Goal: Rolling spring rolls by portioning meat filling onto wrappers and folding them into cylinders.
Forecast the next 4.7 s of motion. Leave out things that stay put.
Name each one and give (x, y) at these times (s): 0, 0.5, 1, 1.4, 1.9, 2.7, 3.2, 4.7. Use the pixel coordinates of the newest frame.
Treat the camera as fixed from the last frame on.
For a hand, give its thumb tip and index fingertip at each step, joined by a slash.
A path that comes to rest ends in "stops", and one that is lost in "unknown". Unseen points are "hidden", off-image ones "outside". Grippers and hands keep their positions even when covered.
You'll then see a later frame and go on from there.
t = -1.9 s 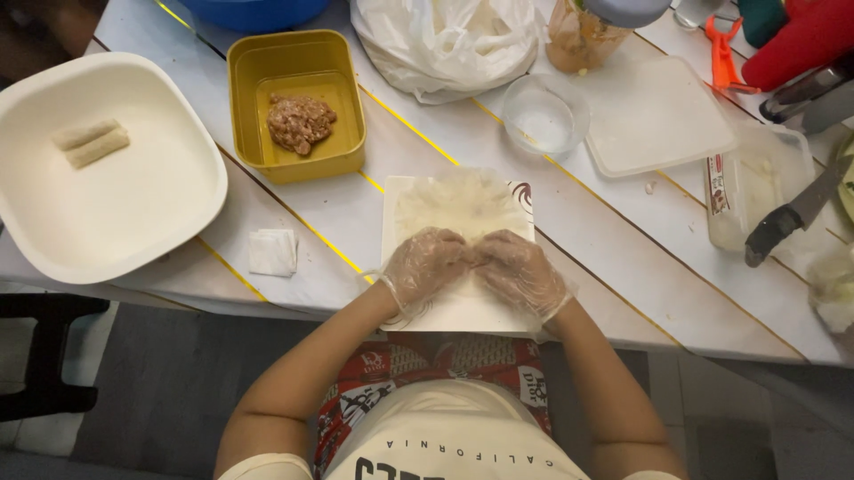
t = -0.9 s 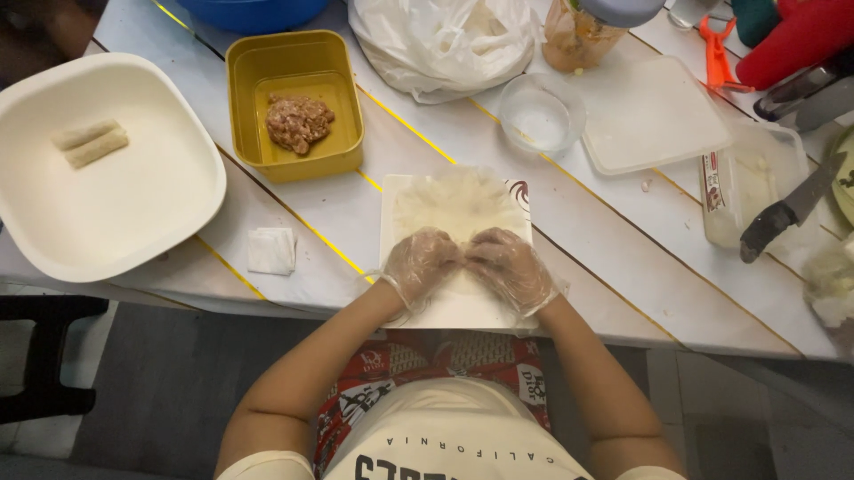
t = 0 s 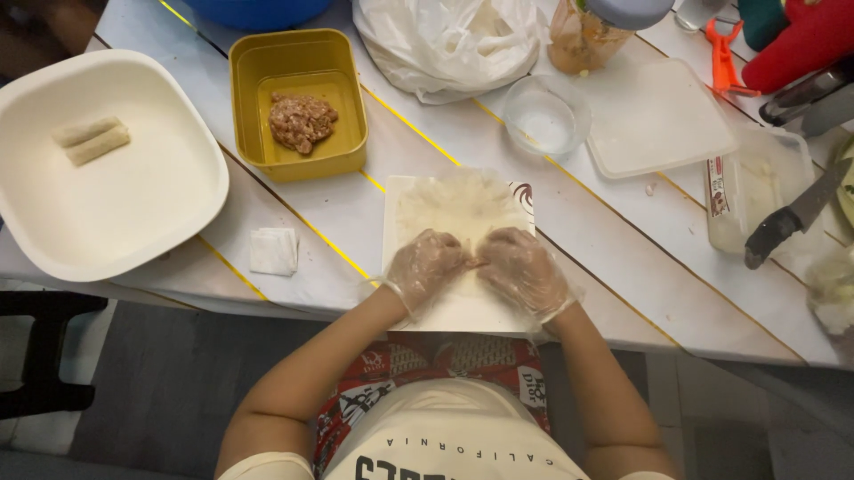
thin spring roll wrapper: (462, 224) (462, 224) (465, 232) (470, 228) (479, 228) stops
left hand: (472, 265)/(466, 261) (423, 232)/(414, 203) (376, 235)/(364, 203) (402, 245)/(402, 228) (432, 264)/(454, 252) (435, 273)/(454, 265) (418, 271)/(446, 247) (440, 266)/(448, 261)
right hand: (478, 272)/(477, 252) (503, 243)/(503, 219) (407, 259)/(396, 238) (422, 248)/(414, 228) (470, 249)/(466, 237) (479, 262)/(447, 228) (542, 139)/(526, 124) (554, 153)/(539, 126)

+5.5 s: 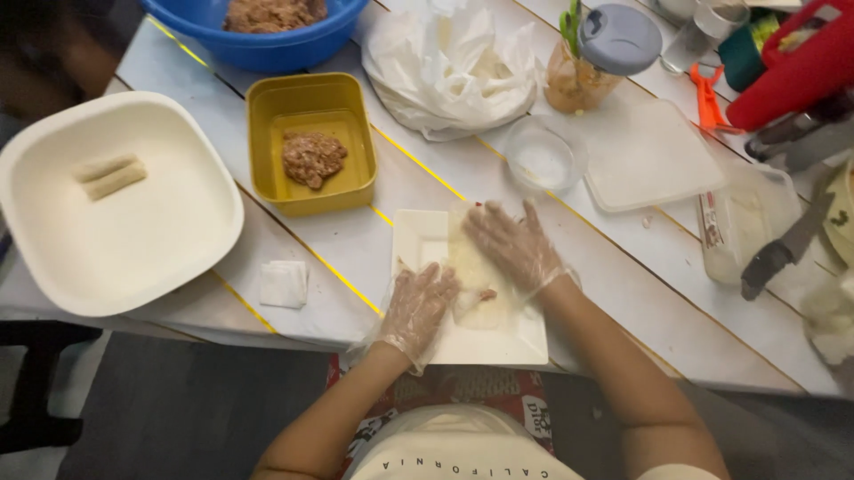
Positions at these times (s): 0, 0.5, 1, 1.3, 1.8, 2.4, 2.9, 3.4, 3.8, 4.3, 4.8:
left hand: (437, 304)/(453, 293) (432, 308)/(447, 298) (446, 300)/(456, 296) (494, 226)/(516, 213) (495, 220)/(496, 218) (479, 235)/(478, 220) (485, 246)/(485, 230) (488, 250)/(492, 231) (491, 251)/(491, 229) (490, 290)/(477, 275) (466, 286)/(453, 285)
right hand: (485, 252)/(461, 229) (512, 189)/(494, 174) (533, 218)/(498, 215) (544, 252)/(538, 235) (517, 274)/(527, 261) (482, 271)/(483, 258) (497, 269)/(502, 260) (494, 279)/(502, 263) (491, 261)/(511, 226) (528, 267)/(525, 260) (517, 270)/(527, 257)

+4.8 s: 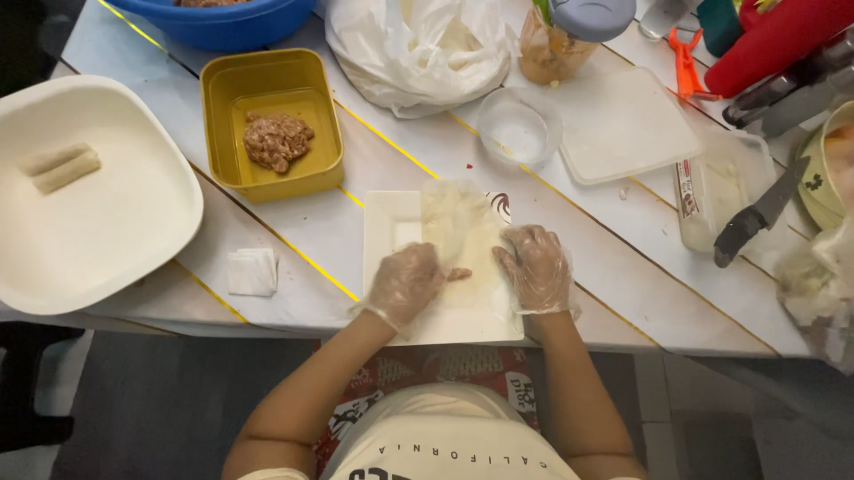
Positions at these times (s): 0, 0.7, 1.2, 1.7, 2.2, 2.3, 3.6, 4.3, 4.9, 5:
thin spring roll wrapper: (463, 244) (457, 242) (452, 241) (453, 239) (449, 239) (449, 240) (445, 240) (448, 243) (457, 244) (455, 243)
left hand: (445, 270)/(432, 269) (401, 274)/(401, 223) (398, 262)/(392, 216) (413, 253)/(400, 236) (407, 244)/(403, 243) (406, 239)/(403, 234) (419, 235)/(414, 234) (388, 235)/(386, 218) (416, 230)/(404, 199) (415, 217)/(409, 203)
right hand: (496, 252)/(506, 238) (443, 287)/(437, 275) (446, 267)/(446, 237) (451, 265)/(457, 241) (429, 242)/(419, 221) (434, 238)/(422, 221) (426, 234)/(425, 223) (454, 226)/(455, 217) (464, 228)/(468, 222) (464, 228)/(467, 222)

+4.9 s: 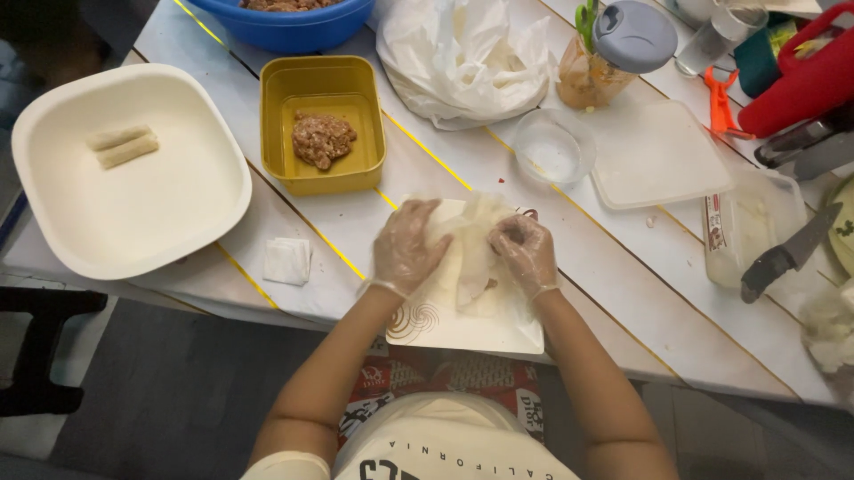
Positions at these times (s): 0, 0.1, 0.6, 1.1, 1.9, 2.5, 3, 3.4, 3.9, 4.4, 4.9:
thin spring roll wrapper: (443, 253) (443, 256) (439, 254) (442, 262) (444, 257) (444, 259) (439, 256) (449, 256) (432, 231) stops
left hand: (445, 235)/(437, 203) (445, 222)/(440, 208) (432, 219)/(429, 215) (468, 210)/(465, 206) (458, 204)/(455, 200) (472, 201)/(469, 198) (468, 200)/(466, 197) (460, 198)/(459, 192) (482, 252)/(480, 224) (494, 276)/(485, 232) (496, 279)/(487, 231)
right hand: (489, 238)/(493, 233) (489, 238)/(493, 233) (498, 236)/(501, 230) (501, 237)/(504, 229) (501, 226)/(500, 203) (510, 236)/(506, 214) (492, 236)/(506, 200) (521, 248)/(530, 222) (515, 244)/(527, 217) (500, 234)/(498, 204) (519, 268)/(523, 245)

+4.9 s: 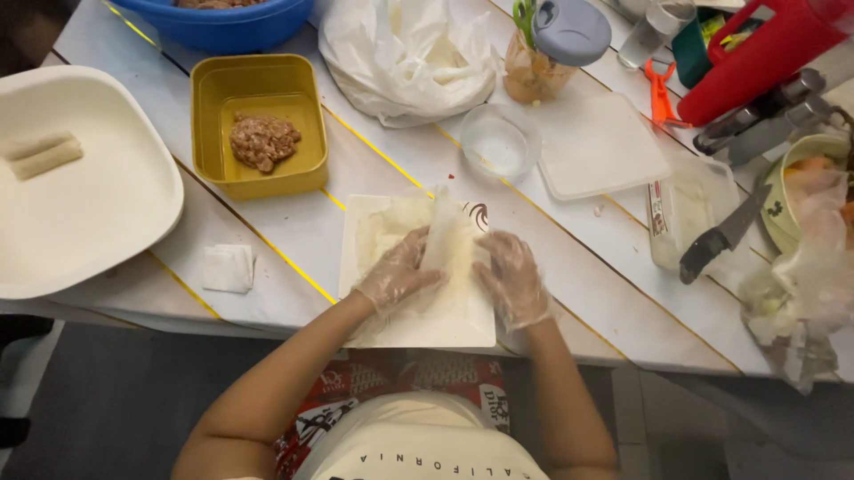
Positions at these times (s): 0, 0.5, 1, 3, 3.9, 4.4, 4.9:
thin spring roll wrapper: (448, 245) (451, 255) (367, 262) (348, 272) (414, 269) (436, 266) (433, 265)
thin spring roll wrapper: (384, 232) (384, 232) (422, 246) (443, 38) (430, 49) stops
left hand: (451, 277)/(441, 229) (447, 280)/(448, 223) (378, 253)/(374, 188) (315, 278)/(365, 231) (401, 303)/(402, 227) (420, 291)/(406, 240) (393, 278)/(389, 250)
right hand: (474, 265)/(477, 241) (483, 282)/(487, 261) (464, 229)/(470, 208) (463, 1)/outside (501, 236)/(446, 258) (447, 267)/(464, 224) (464, 270)/(469, 236)

